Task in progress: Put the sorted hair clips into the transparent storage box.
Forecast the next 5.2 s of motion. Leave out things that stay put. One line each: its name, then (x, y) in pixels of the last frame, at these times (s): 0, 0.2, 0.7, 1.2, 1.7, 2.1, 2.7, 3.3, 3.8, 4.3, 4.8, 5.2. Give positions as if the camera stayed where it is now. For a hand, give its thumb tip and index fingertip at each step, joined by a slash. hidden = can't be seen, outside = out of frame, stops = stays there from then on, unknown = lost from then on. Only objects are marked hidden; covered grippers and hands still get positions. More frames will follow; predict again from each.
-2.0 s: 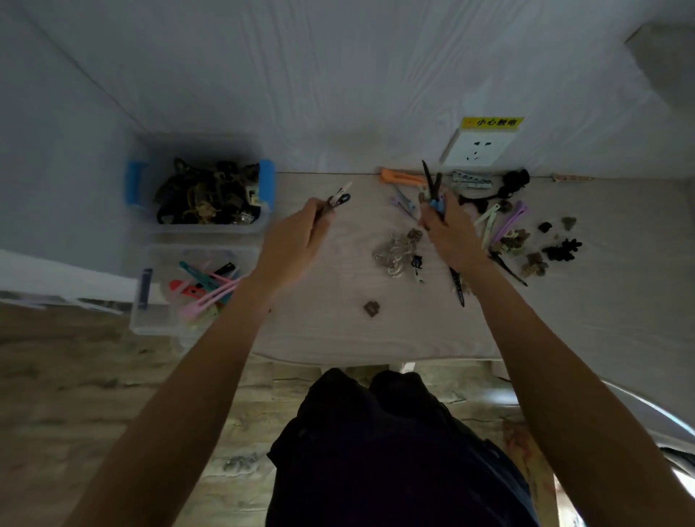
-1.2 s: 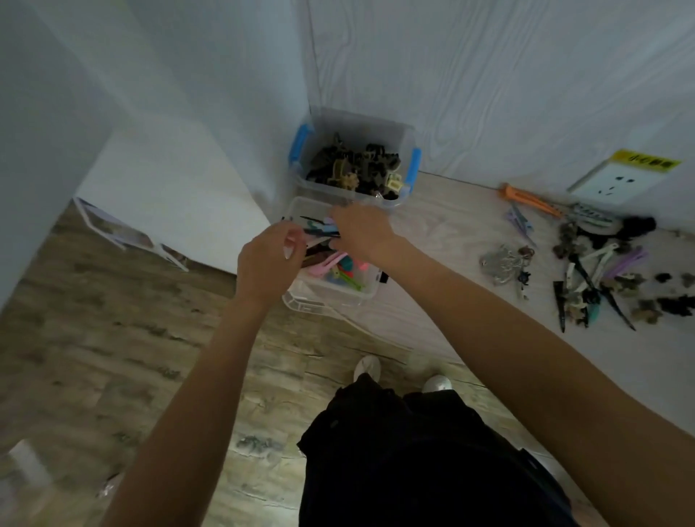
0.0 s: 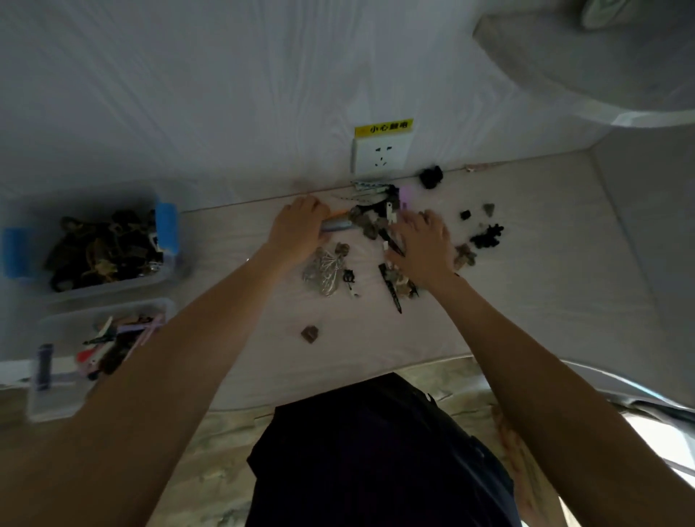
long orange hair clip: (332, 217) (320, 233) (298, 239) (293, 225) (291, 229) (294, 240) (119, 333) (114, 368) (98, 380) stops
pale blue hair clip: (337, 226) (325, 240) (300, 248) (297, 234) (299, 236) (299, 246) (129, 351) hidden hidden hidden hidden hidden
long purple hair clip: (404, 199) (377, 222) (378, 230) (380, 214) (383, 204) (352, 224) (225, 285) (97, 341) (108, 347) stops
long black hair clip: (391, 288) (391, 288) (391, 288) (391, 288) (391, 288) (391, 288) (391, 288) (391, 288) (391, 288) (371, 279) (352, 270) (393, 259)
pair of long black hair clips: (424, 276) (424, 276) (424, 276) (424, 276) (424, 276) (424, 276) (424, 276) (424, 276) (424, 276) (424, 276) (432, 259) (421, 285)
left hand: (328, 233)/(322, 210) (314, 242)/(310, 226) (301, 254)/(294, 235) (287, 240)/(285, 232) (296, 245)/(288, 236) (297, 248)/(286, 249) (114, 355)/(122, 323) (70, 380)/(84, 367) (241, 290)/(250, 274) (375, 292)/(363, 267) (346, 271)/(343, 262) (390, 256)/(391, 247)
right hand: (386, 248)/(397, 219) (387, 266)/(381, 244) (377, 249)/(394, 228) (381, 226)/(396, 219) (374, 216)/(381, 212) (346, 240)/(355, 232) (213, 286)/(210, 282) (101, 340)/(70, 315) (344, 290)/(341, 281) (435, 276)/(452, 255) (441, 262)/(446, 263) (422, 294)/(428, 282)

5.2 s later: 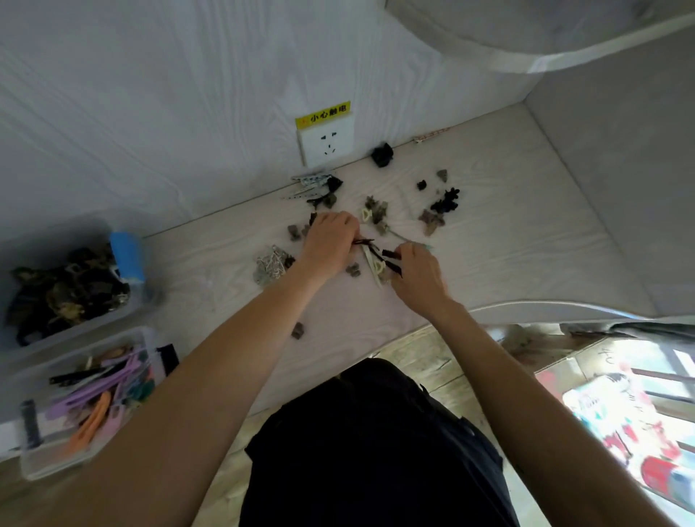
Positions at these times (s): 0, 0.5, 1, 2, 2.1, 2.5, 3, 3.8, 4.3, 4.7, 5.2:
long black hair clip: (362, 241) (372, 230) (369, 252) (349, 253) (344, 246) (260, 231) (265, 238) (109, 348) (120, 396) hidden hidden
long cream hair clip: (372, 265) (372, 265) (370, 262) (364, 255) (358, 244) (275, 220) (288, 242) (136, 365) hidden hidden hidden
pair of long black hair clips: (391, 260) (410, 241) (388, 256) (380, 237) (370, 222) (308, 182) (323, 213) (192, 259) (87, 350) (99, 381) (97, 369)
patterned pale hair clips: (311, 186) (311, 186) (311, 186) (311, 186) (311, 186) (307, 192) (333, 221) (179, 268) (100, 356) hidden hidden
left hand: (358, 239)/(358, 230) (365, 237)/(367, 227) (365, 256)/(364, 247) (340, 248)/(335, 244) (336, 247)/(330, 246) (253, 238)/(254, 247) (256, 247)/(258, 246) (89, 370)/(99, 355) (111, 408)/(115, 379) (47, 436)/(56, 424) (248, 322)/(253, 301)
right hand: (396, 269)/(400, 257) (417, 246)/(420, 243) (384, 269)/(392, 258) (388, 237)/(392, 234) (377, 227)/(379, 225) (309, 190)/(325, 179) (326, 230)/(335, 207) (179, 281)/(186, 285) (75, 374)/(86, 351) (85, 410)/(85, 368) (308, 304)/(297, 295)

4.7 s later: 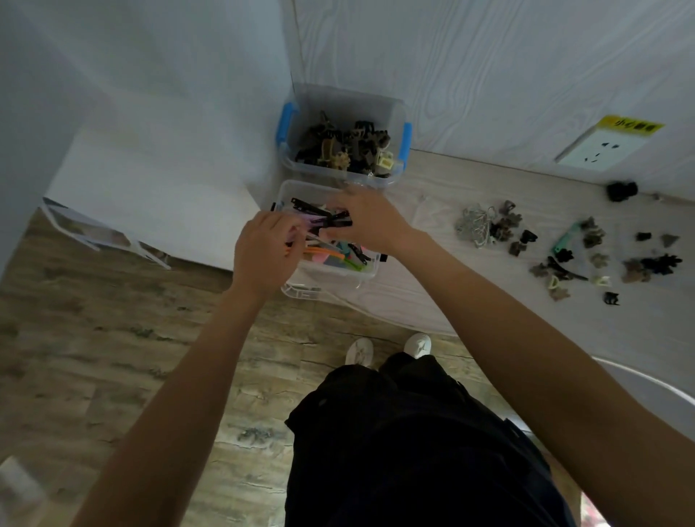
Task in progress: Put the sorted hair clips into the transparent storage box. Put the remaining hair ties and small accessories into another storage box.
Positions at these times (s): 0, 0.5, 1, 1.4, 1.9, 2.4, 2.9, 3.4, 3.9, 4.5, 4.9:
mint green hair clip: (566, 238) (566, 238) (577, 229) (556, 236) (593, 252) (590, 252) (592, 247) (529, 214) (346, 207) hidden hidden
curved black hair clip: (566, 271) (566, 271) (570, 273) (626, 271) (618, 238) (658, 207) (618, 232) (614, 202) (440, 181) hidden hidden
thin pink patterned hair clip: (680, 199) (680, 199) (680, 199) (680, 199) (680, 199) hidden hidden hidden (425, 184) hidden hidden
left hand: (300, 231)/(301, 228) (487, 244)/(497, 230) (571, 236)/(574, 221) (548, 241)/(554, 232) (588, 244)/(593, 243) (588, 246)/(586, 242) (588, 238)/(587, 233) (519, 219)/(514, 213) (340, 207)/(334, 203) (296, 219)/(297, 213) (469, 253)/(471, 217)
right hand: (323, 232)/(329, 205) (522, 263)/(513, 252) (575, 295)/(575, 281) (634, 275)/(632, 273) (633, 245)/(630, 240) (670, 208)/(662, 198) (632, 240)/(624, 228) (626, 215)/(619, 212) (426, 188)/(425, 199) (340, 228)/(330, 207) (512, 245)/(509, 227)

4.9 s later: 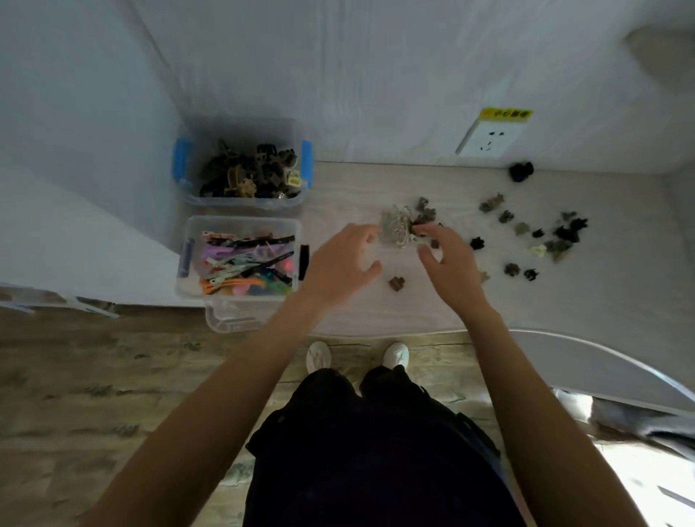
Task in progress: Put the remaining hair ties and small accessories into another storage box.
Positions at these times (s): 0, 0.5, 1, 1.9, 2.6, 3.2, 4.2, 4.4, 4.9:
bunch of small brown and cream claw clips: (487, 262) (487, 262) (487, 262) (487, 262) (473, 254) (472, 243) (245, 171) (247, 174) hidden
silver metal claw clip: (396, 226) (406, 226) (446, 226) (432, 215) stops
bunch of small black claw clips: (571, 229) (571, 229) (573, 229) (475, 236) (471, 225) stops
round black claw clip: (521, 172) (521, 172) (521, 172) (483, 195) (473, 195) stops
left hand: (381, 258)/(378, 223) (429, 242)/(402, 207) (449, 236)/(433, 218) (441, 241)/(423, 224) (469, 268)/(459, 236) (464, 244)/(462, 232) (225, 180)/(225, 166) (218, 171)/(224, 154) (414, 226)/(407, 189)
right hand: (421, 243)/(416, 226) (439, 256)/(456, 229) (572, 227)/(575, 215) (477, 210)/(468, 208) (464, 270)/(475, 237) (465, 249)/(469, 236) (283, 175)/(258, 169) (288, 171)/(260, 165) (453, 235)/(474, 203)

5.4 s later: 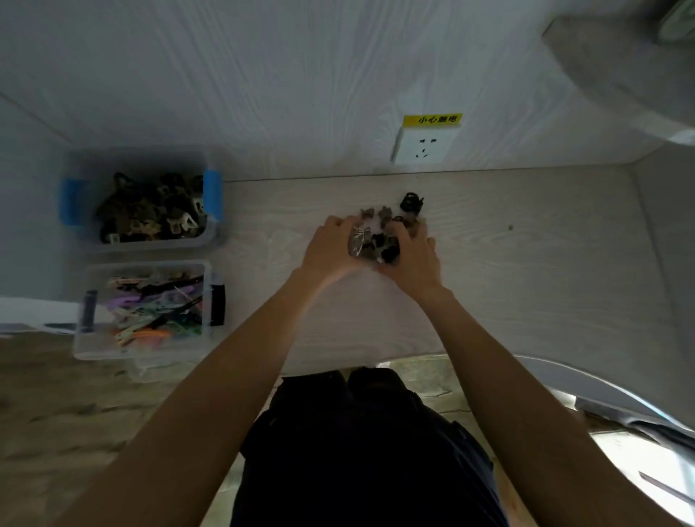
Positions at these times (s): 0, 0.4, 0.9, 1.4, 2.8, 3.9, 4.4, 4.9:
silver metal claw clip: (359, 241) (346, 246) (330, 249) (261, 202) (120, 188) (136, 190) stops
bunch of small black claw clips: (387, 248) (382, 252) (413, 246) (321, 210) hidden hidden hidden hidden
clear storage box with blue latches: (143, 202) (143, 202) (143, 202) (143, 202) (143, 202) (157, 206) (154, 212) (147, 209)
left hand: (372, 259)/(360, 220) (354, 262)/(348, 227) (344, 267)/(332, 228) (278, 216)/(257, 176) (120, 225)/(94, 195) (126, 214)/(123, 192) (120, 232)/(92, 207) (123, 214)/(116, 201)
right hand: (377, 261)/(390, 228) (369, 266)/(375, 241) (391, 248)/(404, 237) (304, 204)/(310, 199) (111, 188)/(111, 179) (175, 189)/(188, 172) (171, 213)/(172, 172) (176, 204)/(175, 173)

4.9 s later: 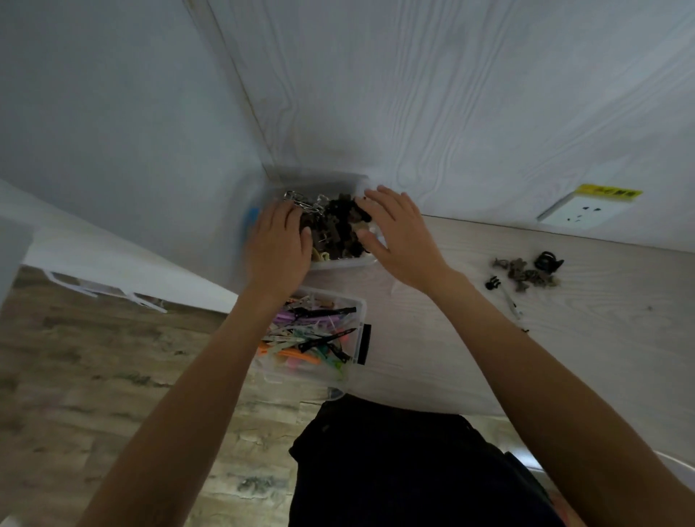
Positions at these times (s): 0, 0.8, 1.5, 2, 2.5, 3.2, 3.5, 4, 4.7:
round black claw clip: (547, 262) (547, 262) (547, 262) (547, 262) (547, 262) (533, 289) (539, 298) (536, 277) (336, 207)
bunch of small brown and black claw clips: (523, 275) (523, 275) (523, 275) (523, 275) (521, 276) (523, 292) (526, 297) (509, 279) (293, 222)
thin white hair clip: (515, 309) (413, 302) (327, 296) (317, 308) stops
left hand: (305, 224)/(295, 211) (430, 307)/(436, 289) (298, 330)/(305, 318) (451, 335)/(455, 295) (499, 304)/(496, 245) (538, 297)/(520, 272) (540, 311)/(533, 292) (526, 292)/(519, 272) (301, 228)/(295, 195)
right hand: (361, 226)/(361, 198) (513, 302)/(509, 293) (360, 311)/(348, 299) (499, 350)/(519, 319) (527, 303)/(564, 244) (520, 314)/(531, 277) (529, 315)/(534, 285) (518, 298)/(523, 263) (330, 236)/(322, 180)

